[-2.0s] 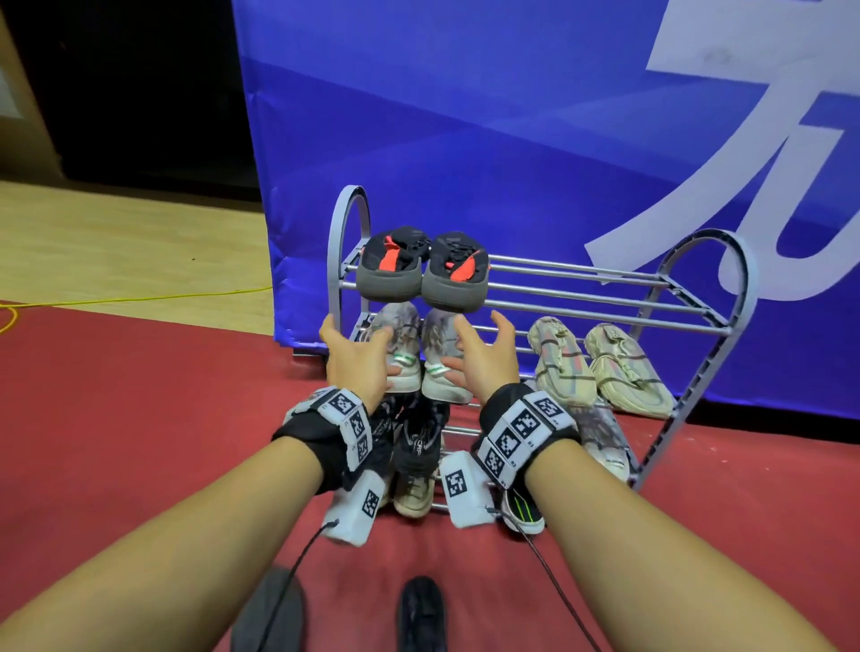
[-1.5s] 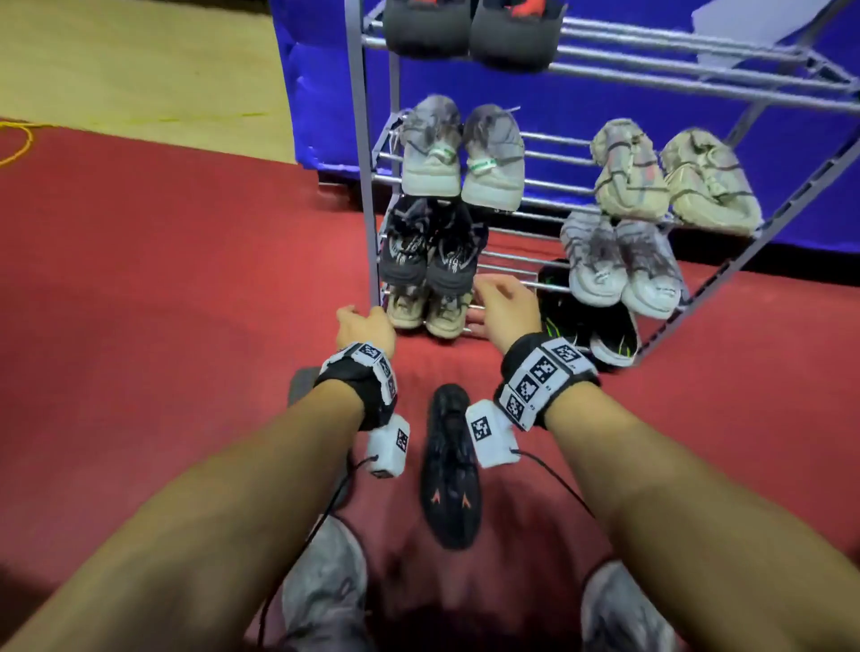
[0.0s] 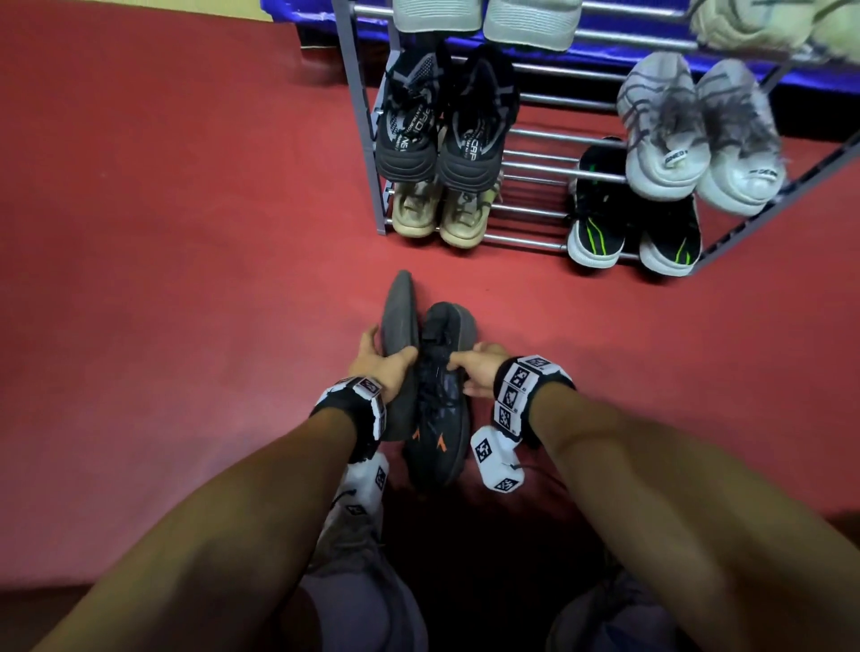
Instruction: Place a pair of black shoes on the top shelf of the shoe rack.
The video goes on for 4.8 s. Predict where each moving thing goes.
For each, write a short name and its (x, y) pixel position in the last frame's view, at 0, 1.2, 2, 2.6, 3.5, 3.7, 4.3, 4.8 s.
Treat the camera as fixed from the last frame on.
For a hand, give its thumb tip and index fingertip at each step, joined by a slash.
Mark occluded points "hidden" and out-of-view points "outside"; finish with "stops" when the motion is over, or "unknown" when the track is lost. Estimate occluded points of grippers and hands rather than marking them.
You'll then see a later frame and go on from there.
black shoe with orange toe marks: (399, 352) (444, 365) (449, 366) (461, 357) (478, 365) (485, 360) (596, 304) outside
black shoe with orange toe marks: (441, 393) (552, 370) (539, 398) (548, 366) (536, 364) (537, 365) (667, 307) outside
left hand: (419, 348)/(379, 326) (433, 352)/(416, 353) (455, 376)/(412, 342) (447, 363)/(426, 323) (471, 383)/(455, 335) (474, 365)/(459, 322) (563, 305)/(538, 230) outside
right hand: (448, 363)/(462, 354) (549, 371)/(556, 394) (550, 424)/(556, 412) (558, 371)/(578, 375) (542, 384)/(570, 341) (539, 374)/(559, 341) (707, 325)/(725, 271) outside

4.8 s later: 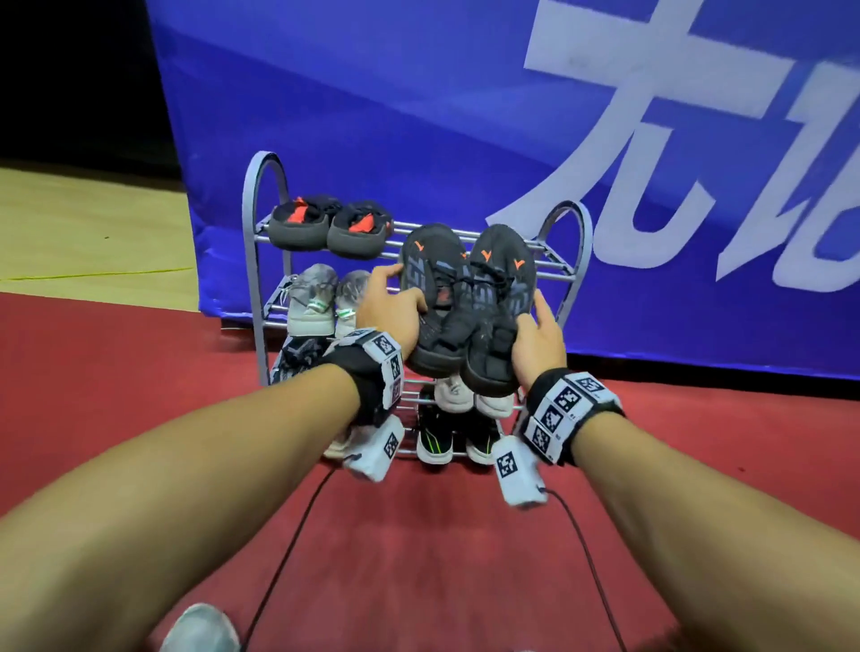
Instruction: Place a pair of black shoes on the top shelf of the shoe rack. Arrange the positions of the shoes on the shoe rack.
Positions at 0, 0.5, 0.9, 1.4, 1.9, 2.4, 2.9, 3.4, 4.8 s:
black shoe with orange toe marks: (435, 298) (454, 242) (464, 250) (459, 250) (489, 249) stops
black shoe with orange toe marks: (499, 307) (505, 256) (509, 260) (509, 256) (536, 251) stops
cream sneaker: (464, 323) (464, 323) (464, 323) (464, 323) (464, 323) (464, 323) (464, 323) (464, 323) (447, 300)
left hand: (421, 299)/(409, 265) (454, 237)/(439, 234) (454, 225)/(452, 239) (477, 251)/(449, 253) (505, 243)/(479, 246) (515, 248)/(488, 247) (515, 252)/(467, 239) (451, 292)/(446, 256) (416, 303)/(425, 306)
right hand: (522, 312)/(533, 281) (523, 260)/(525, 249) (526, 247)/(512, 258) (509, 258)/(513, 263) (537, 247)/(537, 252) (546, 249)/(543, 253) (544, 248)/(539, 252) (549, 317)/(550, 318) (510, 317)/(518, 326)

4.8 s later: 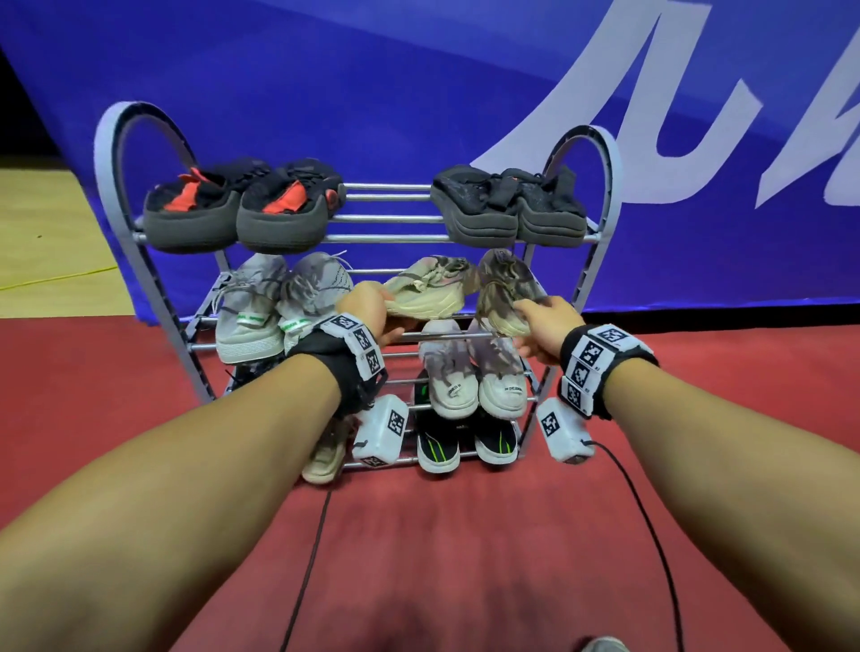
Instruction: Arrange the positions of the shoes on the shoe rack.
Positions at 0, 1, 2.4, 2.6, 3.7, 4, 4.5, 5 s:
cream sneaker: (427, 288) (417, 285) (420, 300) (421, 301) (423, 320) (423, 320) (423, 320) (419, 300)
cream sneaker: (508, 292) (507, 274) (514, 291) (517, 291) (471, 304) (458, 284) (494, 285) (513, 309)
left hand: (385, 299)/(399, 302) (383, 290)/(337, 269) (411, 314)/(405, 310) (414, 313)/(399, 311) (393, 275)/(392, 290) (401, 292)/(400, 290) (472, 276)/(467, 292) (449, 302)/(399, 289)
right hand: (516, 299)/(526, 308) (495, 304)/(492, 303) (508, 316)/(553, 301) (532, 322)/(565, 310) (551, 313)/(546, 291) (506, 292)/(520, 287) (494, 288)/(488, 295) (522, 314)/(525, 308)

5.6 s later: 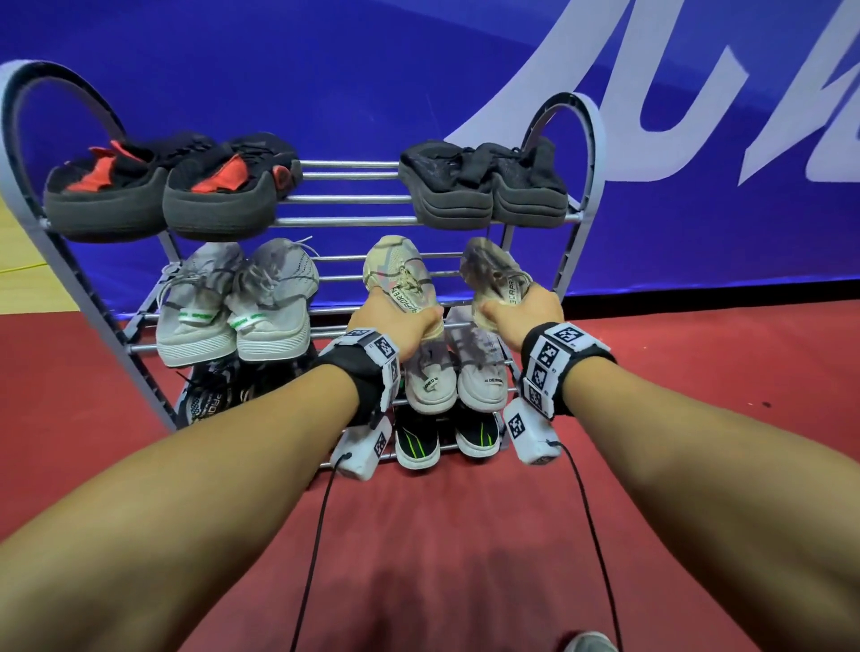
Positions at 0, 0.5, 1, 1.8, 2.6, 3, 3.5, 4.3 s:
cream sneaker: (402, 282) (442, 280) (443, 287) (435, 299) stops
cream sneaker: (494, 278) (499, 277) (496, 283) (490, 301) stops
left hand: (442, 304)/(401, 297) (489, 304)/(431, 288) (428, 317)/(419, 303) (304, 431)/(317, 428) (279, 538)/(276, 532) (318, 540)/(319, 536) (365, 504)/(367, 505) (418, 450)/(407, 441)
right hand: (477, 298)/(504, 303) (490, 301)/(518, 288) (484, 289)/(521, 282) (318, 418)/(324, 406) (310, 527)/(316, 499) (340, 547)/(347, 529) (377, 506)/(386, 491) (458, 437)/(482, 431)

